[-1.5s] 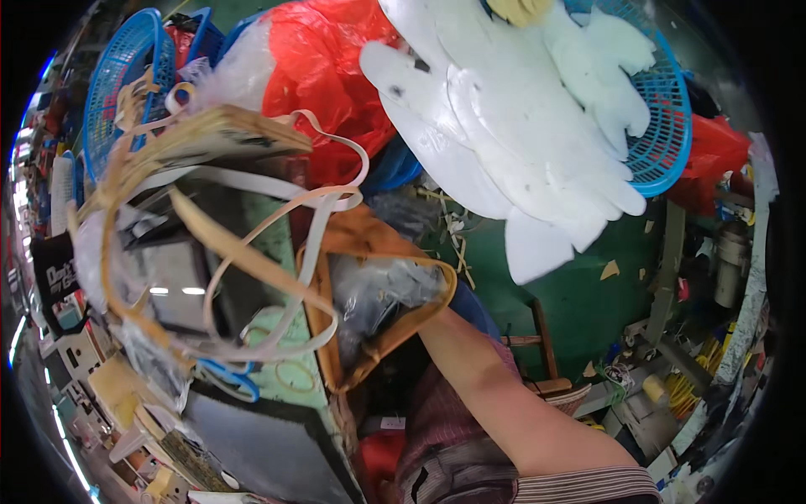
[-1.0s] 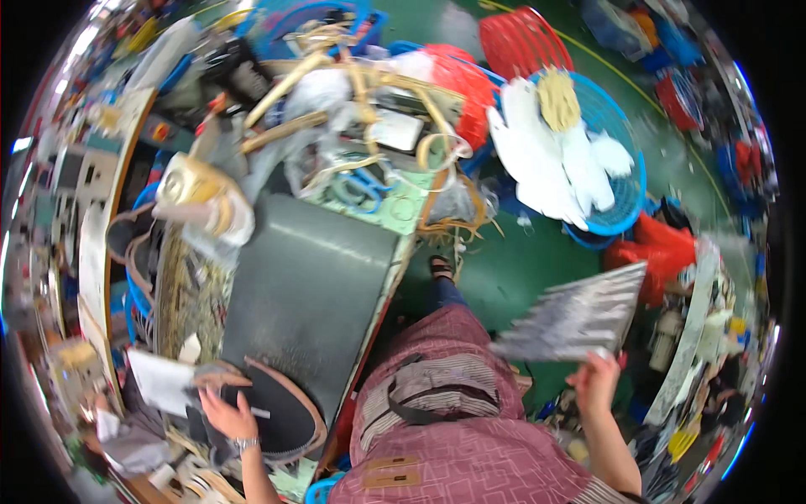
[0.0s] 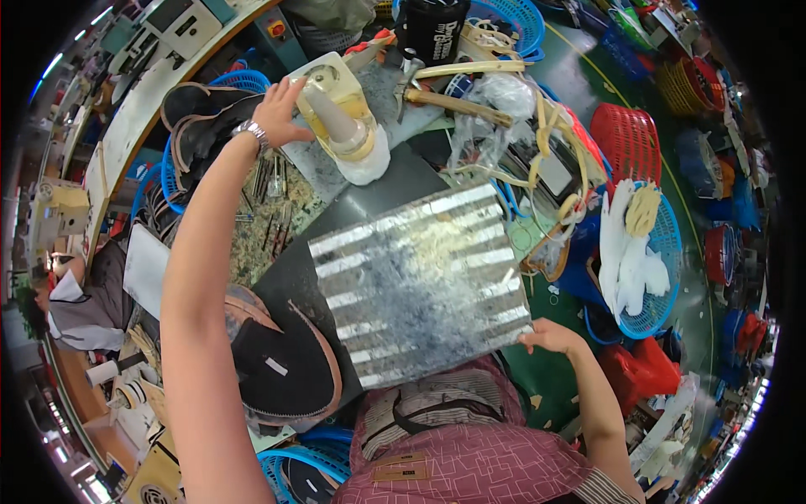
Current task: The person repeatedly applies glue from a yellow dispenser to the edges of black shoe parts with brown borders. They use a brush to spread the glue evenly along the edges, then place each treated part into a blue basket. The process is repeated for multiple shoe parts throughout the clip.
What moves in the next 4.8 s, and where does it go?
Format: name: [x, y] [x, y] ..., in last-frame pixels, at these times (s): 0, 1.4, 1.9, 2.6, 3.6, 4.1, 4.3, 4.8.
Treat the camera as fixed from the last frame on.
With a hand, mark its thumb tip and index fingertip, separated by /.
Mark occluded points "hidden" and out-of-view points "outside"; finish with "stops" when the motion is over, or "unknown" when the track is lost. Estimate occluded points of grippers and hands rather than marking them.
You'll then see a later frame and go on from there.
striped glue-stained board: [419, 287] [385, 261] stops
translucent cone cap: [335, 120] [317, 136] [317, 136] [337, 105] [312, 57] stops
black glue brush: hidden hidden hidden hidden [408, 154] [406, 154] [394, 141] [424, 166]
black shoe part with brown border: [282, 365] [288, 370] [342, 381] [364, 336] [332, 292] stops
left hand: [304, 129]/[300, 74] [256, 363]/[234, 351] [305, 367]/[286, 339] [353, 298]/[346, 293] [393, 206]/[382, 185] [337, 220]/[328, 201] [376, 282]/[360, 248] [381, 285]/[362, 248]
right hand: [521, 335]/[524, 341] [295, 326]/[269, 308] [334, 351]/[324, 335] [325, 101]/[331, 90] [422, 162]/[405, 151] [420, 137]/[405, 106] [401, 147]/[386, 136] [418, 143]/[421, 147]

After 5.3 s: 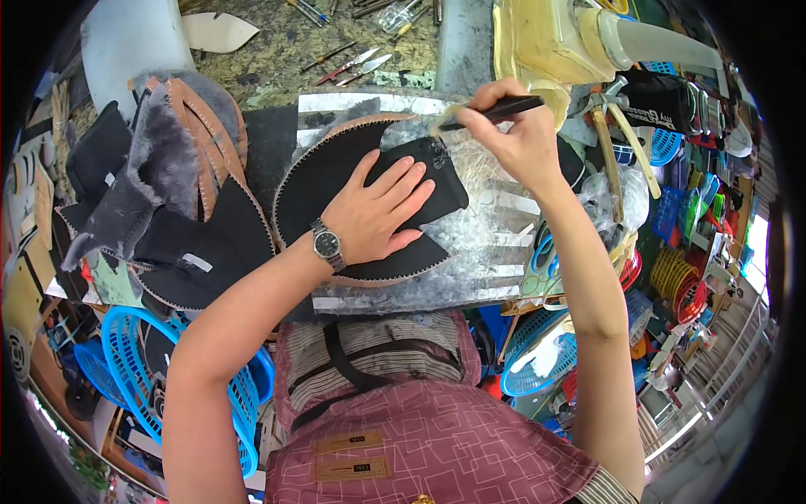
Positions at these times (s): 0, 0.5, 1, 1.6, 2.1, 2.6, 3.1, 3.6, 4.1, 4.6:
black glue brush: [494, 112] [508, 204] [532, 202] [418, 244] [600, 149] [395, 178] [364, 214] [493, 211] [556, 197] [575, 112]
black shoe part with brown border: [363, 202] [358, 197] [362, 200] [373, 200] [370, 203] [373, 203] [380, 200] outside outside outside
black shoe part with brown border: [204, 258] [204, 258] [204, 258] [204, 258] [204, 258] [204, 258] [204, 258] [204, 258] [148, 298] [361, 231]
left hand: [411, 234]/[431, 186] [409, 229]/[425, 182] [394, 224]/[399, 192] [311, 213]/[293, 163] [298, 202]/[294, 198] [294, 189]/[300, 193] [294, 189]/[303, 191] [106, 67]/[98, 56] [149, 353]/[140, 348] [442, 206]/[442, 192]
right hand: [454, 123]/[478, 113] [482, 213]/[501, 212] [521, 192]/[533, 192] [423, 252]/[420, 230] [600, 154]/[601, 148] [441, 168]/[435, 172] [375, 261]/[360, 245] [513, 207]/[507, 204] [578, 196]/[569, 191] [581, 112]/[577, 111]

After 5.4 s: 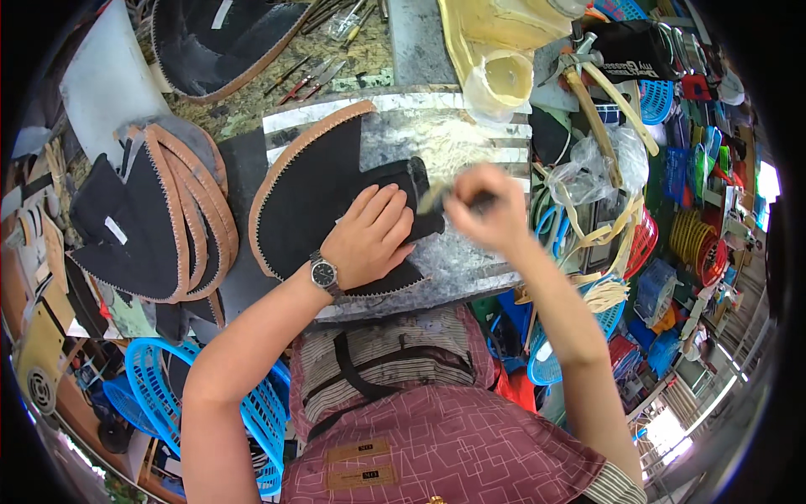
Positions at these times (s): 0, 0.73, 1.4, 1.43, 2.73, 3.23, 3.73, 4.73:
black glue brush: [460, 199] [578, 156] [335, 280] [368, 277] [352, 218] [431, 235] [552, 150] [414, 126]
black shoe part with brown border: [334, 204] [349, 211] [351, 213] [352, 210] [355, 219] [62, 161] [58, 172] [58, 172]
black shoe part with brown border: [130, 227] [130, 227] [130, 227] [130, 227] [130, 227] [130, 227] [117, 240] [325, 225]
left hand: [403, 246]/[408, 212] [328, 223]/[304, 184] [303, 218]/[274, 171] [304, 218]/[275, 172] [294, 198]/[304, 195] [39, 238]/[40, 230] [79, 259]/[69, 251] [383, 239]/[387, 206]
right hand: [446, 198]/[463, 193] [555, 149]/[557, 148] [344, 306]/[344, 280] [372, 296]/[372, 273] [365, 265]/[348, 251] [438, 226]/[443, 222] [565, 152]/[557, 145] [393, 142]/[408, 124]

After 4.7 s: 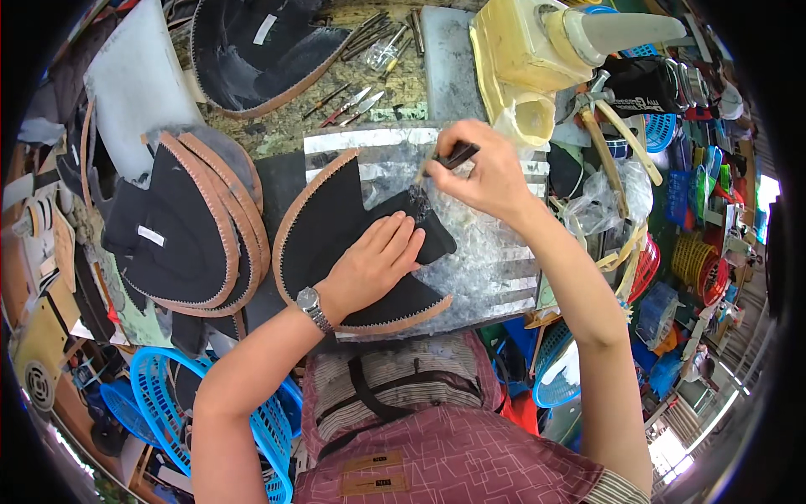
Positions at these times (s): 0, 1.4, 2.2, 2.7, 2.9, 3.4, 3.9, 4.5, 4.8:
black glue brush: [451, 161] [345, 333] [354, 322] [506, 259] [506, 257] [529, 226] [571, 117] [479, 213] [599, 164]
black shoe part with brown border: [353, 249] [371, 246] [379, 249] [386, 269] [166, 208] [80, 231] stops
black shoe part with brown border: [166, 233] [166, 233] [166, 233] [166, 233] [166, 233] [162, 245] [367, 255] [370, 245] [368, 247]
left hand: [411, 266]/[418, 234] [330, 255]/[306, 201] [296, 236]/[301, 236] [300, 272]/[301, 261] [87, 292]/[92, 289] [122, 255]/[111, 252] [451, 242]/[454, 234] [421, 273]/[433, 245] [383, 276]/[388, 239]
right hand: [431, 176]/[445, 160] [358, 346]/[358, 319] [360, 321]/[339, 311] [512, 248]/[508, 239] [513, 246]/[506, 240] [549, 218]/[543, 201] [580, 111]/[576, 120] [471, 220]/[480, 209] [571, 165]/[578, 162]

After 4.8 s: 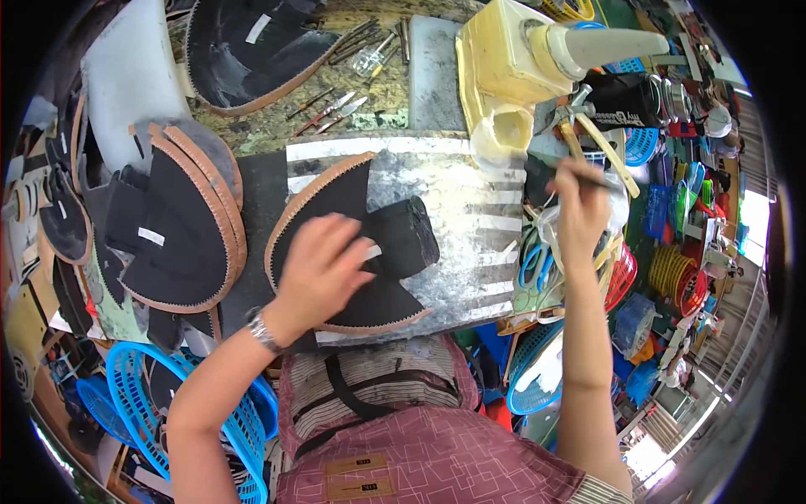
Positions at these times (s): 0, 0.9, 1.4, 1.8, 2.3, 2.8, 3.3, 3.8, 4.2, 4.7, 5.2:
black glue brush: [577, 176] [469, 194] [457, 276] [553, 123] [335, 302] [331, 264] [445, 273] [483, 227] [555, 175] [542, 131] [467, 216]
black shoe part with brown border: [346, 248] [359, 248] [360, 250] [356, 255] [365, 248] [366, 253] [361, 265] [81, 270] stops
black shoe part with brown border: [166, 233] [166, 233] [166, 233] [166, 233] [166, 233] [166, 233] [166, 233] [166, 233] [136, 282] [174, 368] [338, 261]
left hand: [360, 277]/[366, 241] [322, 264]/[309, 202] [320, 264]/[300, 202] [300, 253]/[294, 233] [304, 244]/[296, 236] [296, 234]/[306, 240] [287, 256]/[294, 252] [77, 302]/[66, 299] [76, 263]/[68, 251] [92, 337]/[92, 313] [391, 269]/[405, 242]
right hand: [550, 176]/[556, 174] [451, 192]/[466, 185] [453, 279]/[464, 272] [562, 118]/[559, 120] [359, 336]/[357, 308] [354, 286]/[336, 276] [435, 286]/[436, 269] [495, 220]/[487, 217] [565, 179]/[558, 170] [559, 137]/[553, 137] [461, 222]/[463, 210]

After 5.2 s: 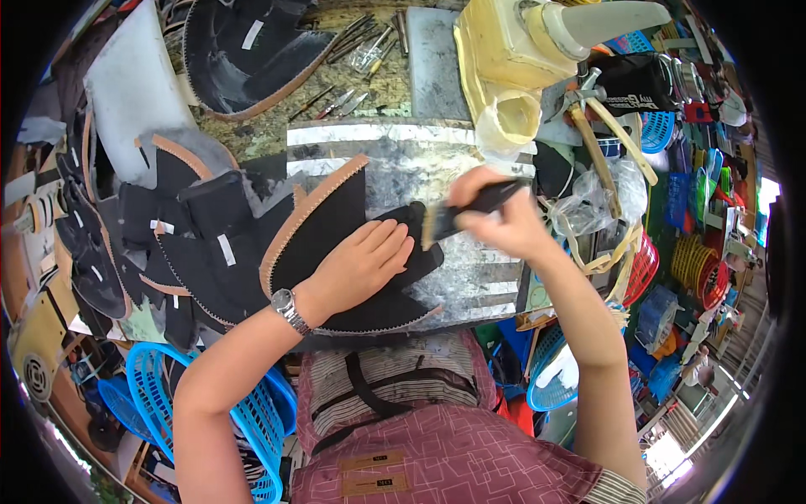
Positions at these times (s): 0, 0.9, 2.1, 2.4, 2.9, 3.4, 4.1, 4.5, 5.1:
black glue brush: [472, 208] [442, 249] [428, 282] [343, 251] [423, 307] [486, 233] [562, 114] [441, 171] [426, 169]
black shoe part with brown border: [346, 258] [354, 257] [356, 261] [351, 262] [338, 288] [102, 291] stops
black shoe part with brown border: [227, 249] [227, 249] [227, 249] [227, 249] [227, 249] [227, 249] [356, 261] [353, 251] [353, 252]
left hand: [399, 265]/[411, 238] [362, 256]/[370, 223] [305, 240]/[300, 227] [298, 235]/[306, 238] [291, 272]/[295, 264] [111, 302]/[101, 297] [395, 226]/[404, 199] [394, 273]/[403, 243] [398, 271]/[404, 244]
right hand: [466, 215]/[468, 202] [442, 262]/[460, 257] [414, 285]/[418, 268] [368, 280]/[351, 271] [415, 320]/[414, 313] [494, 221]/[488, 211] [561, 114]/[556, 119] [425, 189]/[437, 173] [406, 177]/[427, 174]

